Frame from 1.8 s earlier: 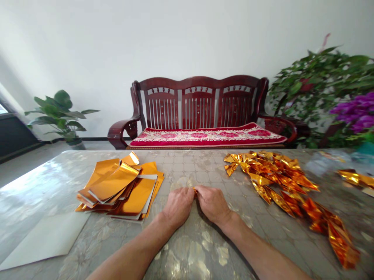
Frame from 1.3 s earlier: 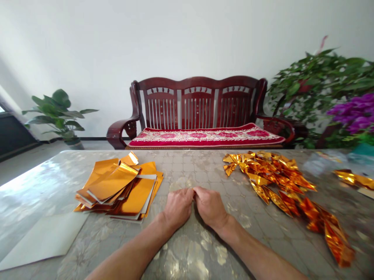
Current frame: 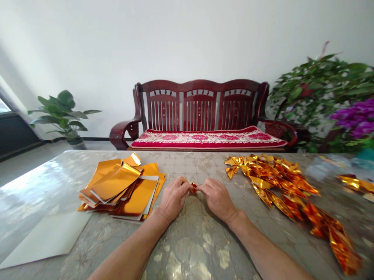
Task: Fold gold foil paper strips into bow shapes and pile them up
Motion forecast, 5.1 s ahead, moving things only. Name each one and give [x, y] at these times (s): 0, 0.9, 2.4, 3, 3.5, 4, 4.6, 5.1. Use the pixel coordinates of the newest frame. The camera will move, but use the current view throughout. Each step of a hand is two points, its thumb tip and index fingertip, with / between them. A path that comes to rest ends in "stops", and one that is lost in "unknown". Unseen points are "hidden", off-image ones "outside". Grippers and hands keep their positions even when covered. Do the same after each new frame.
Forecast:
left hand: [189, 188]/[193, 190] [187, 188]/[193, 190] [189, 190]/[191, 192] [189, 190]/[190, 193] [190, 190]/[191, 193] [190, 192]/[190, 198] [189, 197]/[193, 199] [189, 197]/[194, 199]
right hand: [203, 188]/[197, 190] [204, 188]/[196, 189] [203, 190]/[196, 190] [201, 191]/[197, 192] [201, 191]/[198, 194] [200, 190]/[197, 194] [200, 192]/[197, 197] [201, 193]/[199, 200]

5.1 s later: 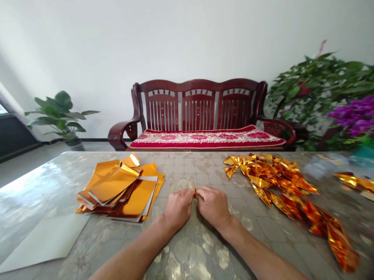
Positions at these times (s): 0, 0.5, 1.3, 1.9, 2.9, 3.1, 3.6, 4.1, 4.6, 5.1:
left hand: [188, 198]/[193, 199] [188, 188]/[190, 190] [187, 189]/[192, 192] [188, 190]/[191, 193] [186, 190]/[188, 193] [186, 190]/[188, 194] [188, 193]/[190, 197] [186, 190]/[189, 194] [183, 189]/[187, 192] [183, 190]/[188, 191]
right hand: [200, 193]/[199, 200] [204, 189]/[200, 183] [202, 190]/[197, 193] [195, 193]/[194, 193] [199, 194]/[196, 191] [201, 192]/[198, 193] [201, 188]/[199, 187] [203, 186]/[200, 186] [204, 188]/[200, 187] [204, 188]/[202, 192]

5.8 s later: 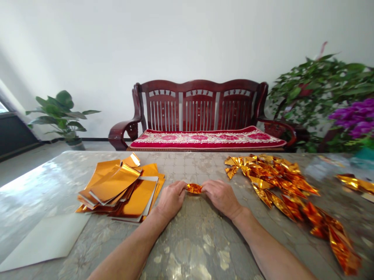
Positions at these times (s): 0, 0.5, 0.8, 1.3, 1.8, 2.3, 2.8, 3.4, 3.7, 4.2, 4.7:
folded gold foil bow: [194, 188] [196, 180] [202, 176] [233, 160] [294, 159] hidden hidden hidden hidden hidden hidden
gold foil sheet with white back: [115, 184] [115, 184] [115, 184] [115, 184] [115, 184] [115, 184] [115, 184] [121, 178] [123, 176] [127, 178] [154, 186]
left hand: [181, 189]/[187, 191] [176, 186]/[179, 174] [178, 187]/[182, 178] [179, 188]/[184, 184] [180, 188]/[185, 188] [178, 186]/[184, 182] [164, 179]/[166, 173] [123, 180]/[114, 180] [123, 179]/[117, 180] [128, 175]/[127, 180] [178, 184]/[182, 181]
right hand: [205, 188]/[203, 192] [208, 184]/[205, 187] [212, 181]/[210, 181] [239, 167]/[240, 168] [300, 168]/[303, 167] [240, 167]/[237, 165] [214, 183]/[210, 184] [214, 184]/[209, 185] [214, 184]/[209, 185] [215, 184]/[209, 185] [238, 175]/[233, 170]

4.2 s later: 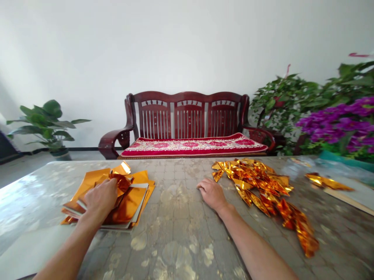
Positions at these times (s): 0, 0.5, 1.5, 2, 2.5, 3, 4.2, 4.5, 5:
gold foil sheet with white back: [117, 185] [143, 190] [149, 192] [144, 191] stops
folded gold foil bow: hidden hidden [233, 186] [198, 201] [195, 204] [181, 187] [181, 185] [180, 188] [180, 190]
left hand: [118, 182]/[117, 187] [167, 189]/[171, 186] [184, 199]/[188, 198] [185, 194]/[189, 194] [186, 195]/[188, 198] [173, 183]/[173, 190] [172, 185]/[175, 186] [174, 186]/[177, 186] [174, 189]/[176, 185]
right hand: [202, 187]/[197, 188] [222, 177]/[218, 173] [222, 185]/[218, 179] [195, 198]/[191, 189] [192, 201]/[187, 190] [190, 182]/[191, 178] [193, 184]/[186, 178] [193, 187]/[185, 187] [193, 190]/[185, 192]

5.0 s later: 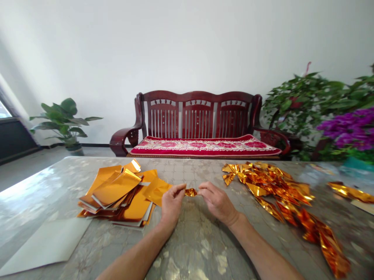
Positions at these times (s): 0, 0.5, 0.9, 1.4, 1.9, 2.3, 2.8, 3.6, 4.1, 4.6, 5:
gold foil sheet with white back: [158, 191] [158, 191] [161, 190] [164, 191] [172, 193] [187, 196] [193, 187] [192, 187] [202, 191] [199, 191] [193, 194]
folded gold foil bow: [191, 192] [193, 192] [223, 174] [265, 174] hidden hidden hidden hidden hidden hidden hidden
left hand: [184, 190]/[186, 186] [184, 190]/[187, 187] [177, 191]/[178, 185] [178, 194]/[175, 191] [181, 194]/[182, 196] [194, 200]/[198, 199] [197, 206]/[198, 193] [181, 197]/[192, 198] [183, 197]/[194, 201] [181, 192]/[184, 177] [178, 194]/[183, 183]
right hand: [204, 193]/[197, 195] [206, 192]/[198, 192] [230, 181]/[225, 172] [264, 179]/[268, 169] [222, 187]/[212, 182] [202, 203]/[190, 195] [206, 193]/[201, 195] [203, 194]/[199, 194] [210, 183]/[211, 174] [211, 192]/[206, 190] [208, 200]/[201, 201]

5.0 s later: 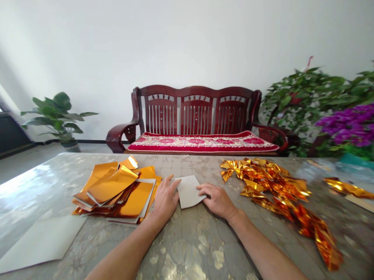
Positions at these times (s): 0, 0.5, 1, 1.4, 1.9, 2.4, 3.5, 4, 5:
left hand: [175, 191]/[181, 180] [187, 194]/[187, 200] [184, 192]/[180, 198] [184, 192]/[179, 198] [183, 192]/[179, 198] [183, 192]/[178, 198] [182, 193]/[179, 196] [185, 194]/[192, 191] [189, 204]/[192, 202]
right hand: [206, 196]/[199, 197] [201, 195]/[201, 198] [202, 191]/[204, 196] [203, 191]/[205, 196] [202, 191]/[204, 194] [203, 191]/[205, 195] [201, 191]/[206, 195] [202, 190]/[207, 194] [198, 191]/[203, 191]

